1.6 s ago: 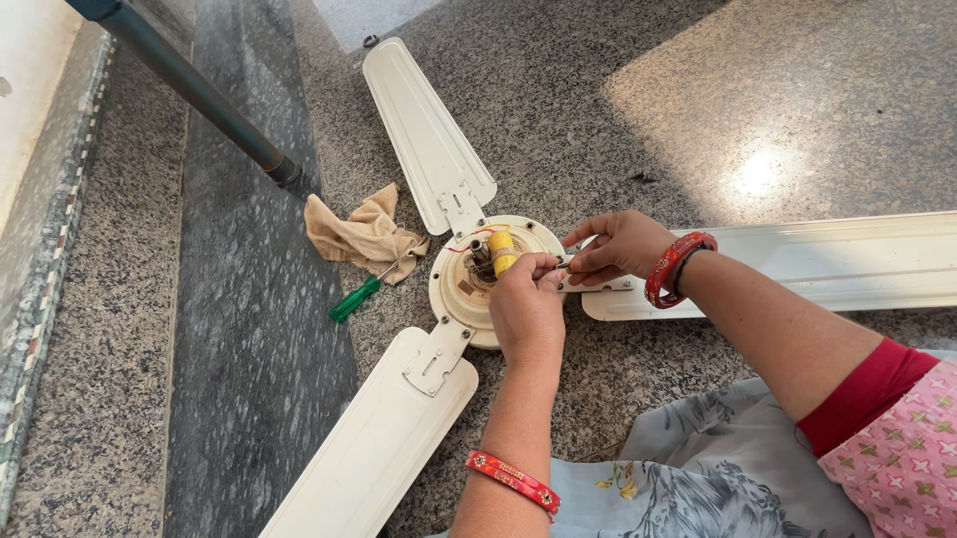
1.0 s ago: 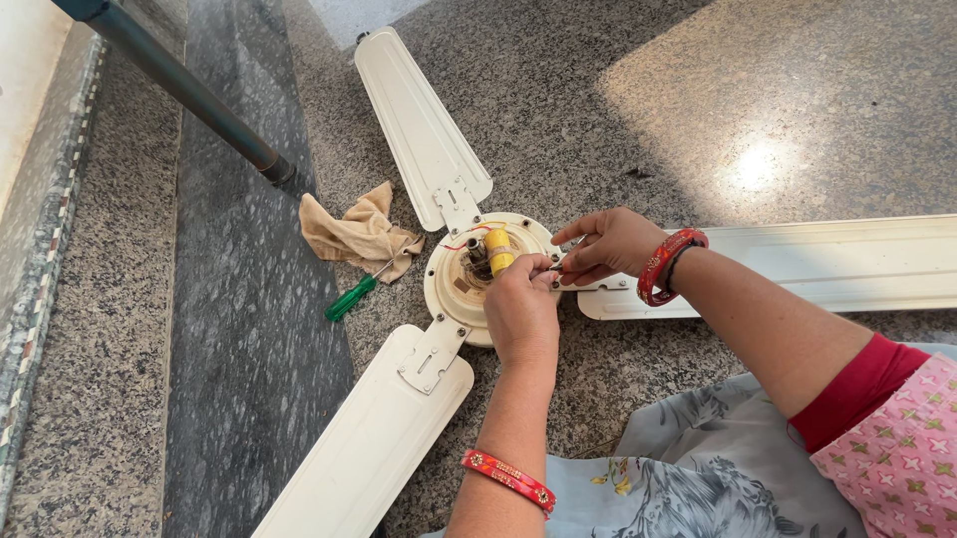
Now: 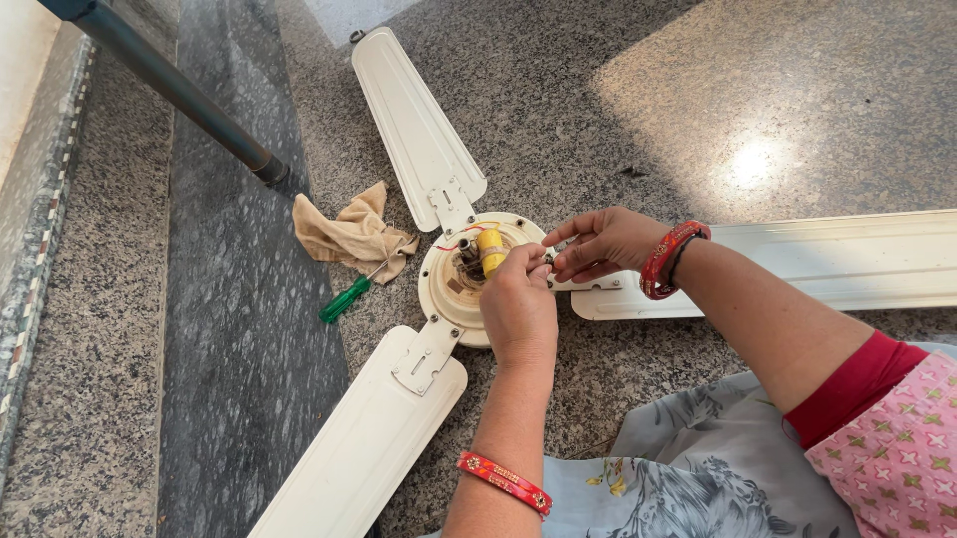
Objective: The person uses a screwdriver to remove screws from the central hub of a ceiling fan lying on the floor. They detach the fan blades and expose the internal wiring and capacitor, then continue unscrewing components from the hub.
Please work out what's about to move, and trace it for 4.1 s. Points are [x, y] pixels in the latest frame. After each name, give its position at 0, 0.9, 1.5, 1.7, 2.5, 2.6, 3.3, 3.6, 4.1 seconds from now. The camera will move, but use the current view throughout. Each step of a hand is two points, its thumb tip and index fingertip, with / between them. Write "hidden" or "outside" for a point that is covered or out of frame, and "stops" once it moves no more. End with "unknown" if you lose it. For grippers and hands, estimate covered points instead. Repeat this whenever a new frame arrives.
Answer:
green-handled screwdriver: [357, 288] [357, 288] [357, 288] [357, 288] [357, 288] [357, 288] [356, 295] [346, 298] [348, 329]
small dark screw: [549, 259] [600, 179] [620, 173] [614, 173] hidden hidden hidden hidden hidden
left hand: [545, 266]/[540, 251] [589, 181]/[587, 178] [598, 176]/[603, 176] [592, 171]/[595, 163] [400, 270]/[392, 236] [381, 284]/[377, 262] [340, 316]/[333, 296] [335, 319]/[324, 311] [347, 345]/[336, 325]
right hand: [565, 257]/[551, 244] [614, 163]/[596, 156] [670, 123]/[661, 137] [674, 112]/[666, 123] [488, 223]/[486, 216] [473, 239]/[475, 225] [447, 267]/[459, 221] [458, 251]/[470, 218] [495, 278]/[498, 252]

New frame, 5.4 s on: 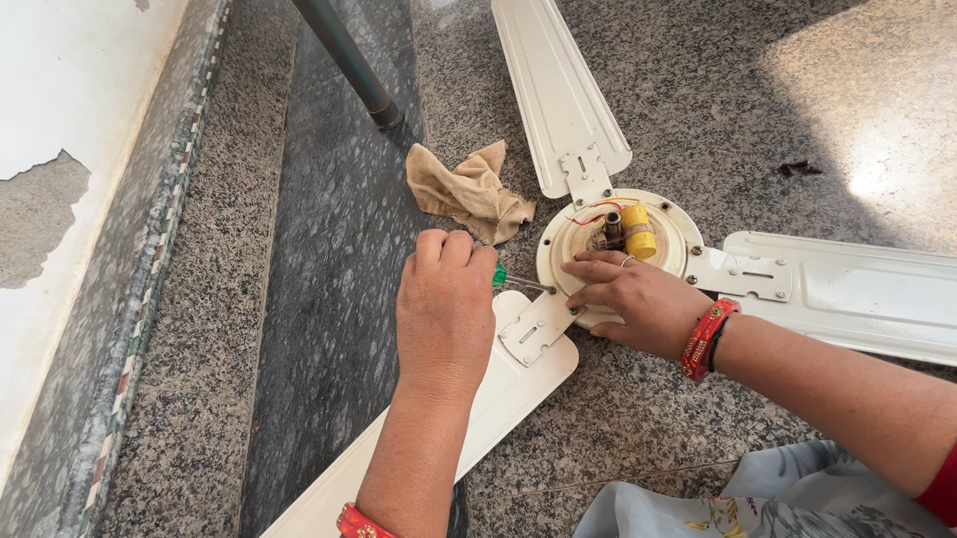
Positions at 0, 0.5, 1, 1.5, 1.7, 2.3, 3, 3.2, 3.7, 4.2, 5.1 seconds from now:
green-handled screwdriver: [501, 278] [537, 286] [542, 284] [546, 283] [548, 282] [542, 273] [539, 243] [541, 242] [544, 266] [542, 273] [545, 275]
left hand: [476, 276]/[488, 264] [509, 267]/[511, 256] [544, 253]/[541, 245] [542, 250]/[537, 247] [532, 247]/[528, 247] [525, 221]/[534, 192] [533, 210]/[521, 195] [546, 209]/[520, 191] [565, 198]/[525, 198] [516, 214]/[526, 164] [565, 196]/[533, 199]
right hand: [598, 333]/[567, 303] [596, 335]/[566, 303] [599, 337]/[573, 307] [598, 338]/[573, 305] [598, 338]/[573, 305] [596, 334]/[574, 303] [597, 333]/[575, 300] [597, 333]/[575, 300] [590, 327]/[568, 295] [558, 237]/[544, 187] [539, 230]/[538, 216]

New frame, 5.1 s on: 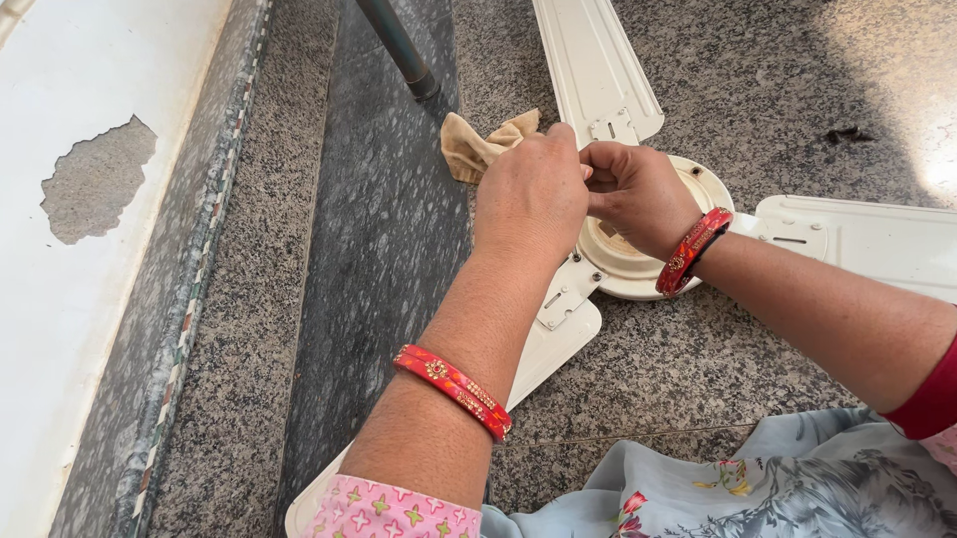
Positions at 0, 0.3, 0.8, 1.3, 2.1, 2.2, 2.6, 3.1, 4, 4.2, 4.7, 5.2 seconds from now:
green-handled screwdriver: [567, 245] [567, 246] [557, 196] [575, 188] [563, 208] [563, 207] [562, 214] [559, 215] [573, 203] [567, 206] [571, 196] [573, 199]
left hand: [590, 161]/[556, 164] [583, 164]/[555, 169] [547, 171]/[566, 144] [573, 165]/[575, 153] [583, 175]/[561, 162] [584, 177]/[557, 162] [579, 178]/[551, 160] [564, 185]/[559, 176] [558, 177]/[565, 146] [554, 173]/[560, 157] [576, 179]/[558, 147] [559, 170]/[571, 154]

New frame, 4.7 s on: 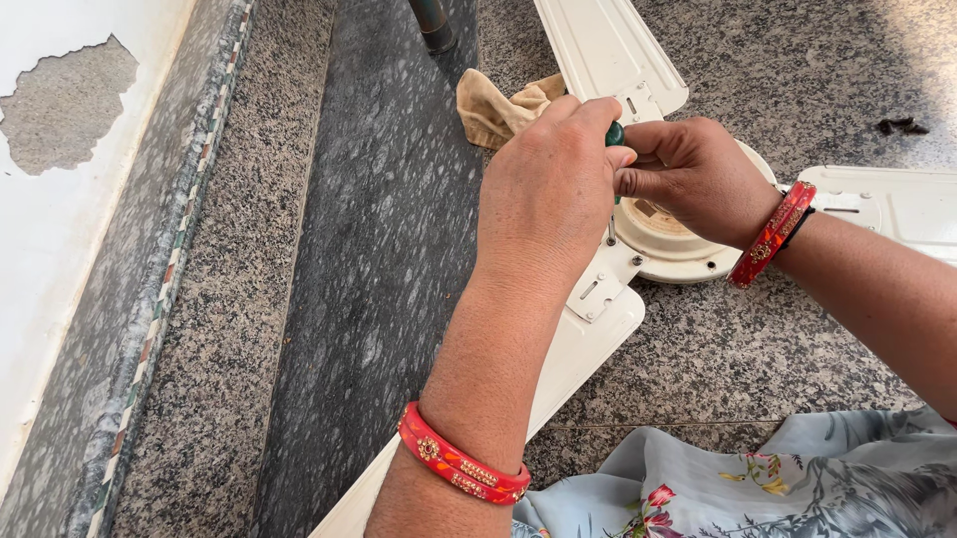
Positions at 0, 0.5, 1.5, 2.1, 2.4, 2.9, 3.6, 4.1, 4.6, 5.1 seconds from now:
green-handled screwdriver: [615, 167] [616, 172] [622, 144] [617, 141] [621, 145] [619, 146] [620, 156] [616, 188] [615, 146] [620, 145]
left hand: [629, 147]/[610, 109] [610, 136]/[624, 118] [621, 149]/[639, 123] [649, 153]/[610, 136] [628, 155]/[638, 108] [615, 143]/[626, 117] [612, 139]/[630, 106] [627, 140]/[611, 126] [610, 142]/[621, 120] [656, 146]/[619, 133]
right hand: [606, 179]/[593, 167] [605, 181]/[590, 158] [605, 174]/[601, 175] [605, 184]/[593, 166] [607, 172]/[590, 165] [606, 186]/[597, 147] [611, 163]/[593, 162] [610, 177]/[602, 136] [611, 164]/[605, 104] [611, 175]/[590, 138]

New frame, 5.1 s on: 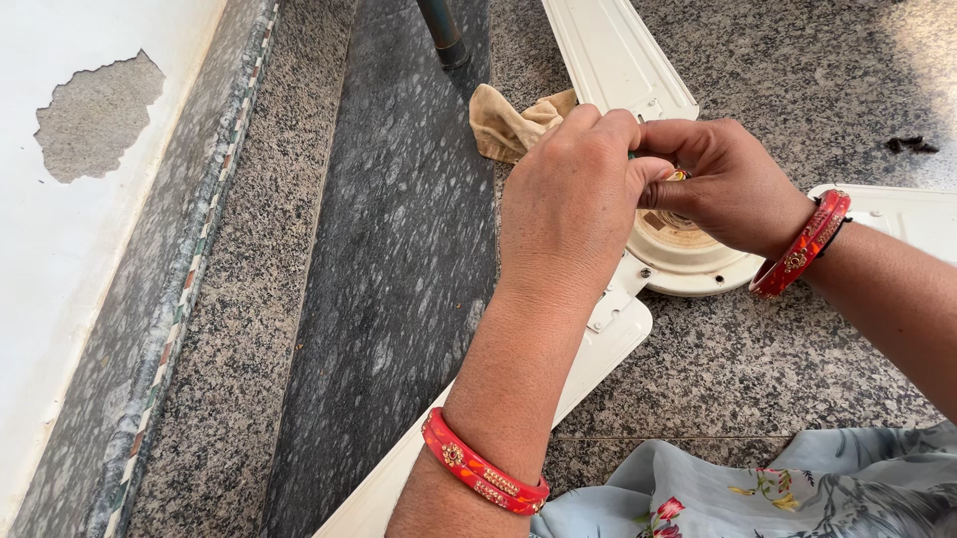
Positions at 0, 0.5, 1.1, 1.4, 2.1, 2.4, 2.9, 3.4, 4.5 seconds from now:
green-handled screwdriver: [632, 165] [636, 163] [636, 167] [630, 162] [625, 165] [622, 165] [627, 191] [633, 163] [635, 158]
left hand: [668, 167]/[632, 154] [645, 168]/[641, 148] [634, 177]/[647, 141] [630, 171]/[633, 140] [642, 174]/[629, 153] [657, 175]/[626, 155] [631, 170]/[637, 150] [668, 164]/[635, 149] [665, 168]/[632, 144]
right hand: [623, 194]/[603, 158] [627, 197]/[600, 119] [630, 186]/[597, 115] [630, 192]/[605, 152] [634, 184]/[597, 164] [633, 204]/[606, 159] [634, 179]/[601, 131] [630, 197]/[611, 138] [632, 186]/[611, 145]

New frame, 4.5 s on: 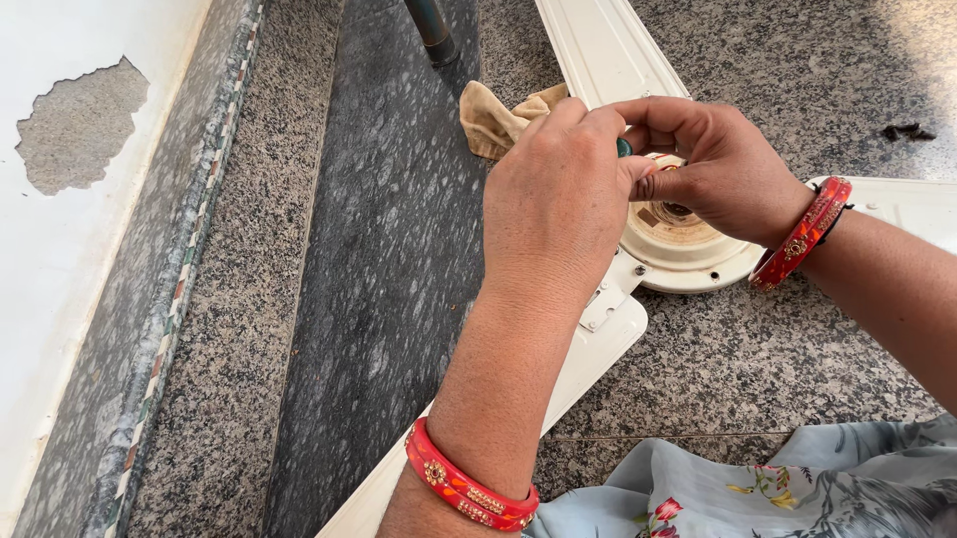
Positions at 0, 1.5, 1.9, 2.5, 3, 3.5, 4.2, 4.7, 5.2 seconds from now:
green-handled screwdriver: [624, 151] [614, 201] [615, 188] [616, 177] [616, 187] [620, 183] [631, 148] [618, 151] [605, 155]
left hand: [653, 160]/[620, 137] [631, 162]/[613, 147] [621, 162]/[626, 132] [649, 169]/[604, 146] [603, 146]/[617, 126] [623, 165]/[603, 131] [653, 165]/[602, 146] [622, 160]/[614, 144] [632, 160]/[592, 137]
right hand: [622, 179]/[600, 138] [615, 188]/[596, 119] [622, 177]/[592, 107] [629, 188]/[603, 110] [632, 162]/[602, 125] [619, 183]/[590, 130] [627, 185]/[608, 120] [620, 185]/[593, 136] [619, 182]/[596, 120]

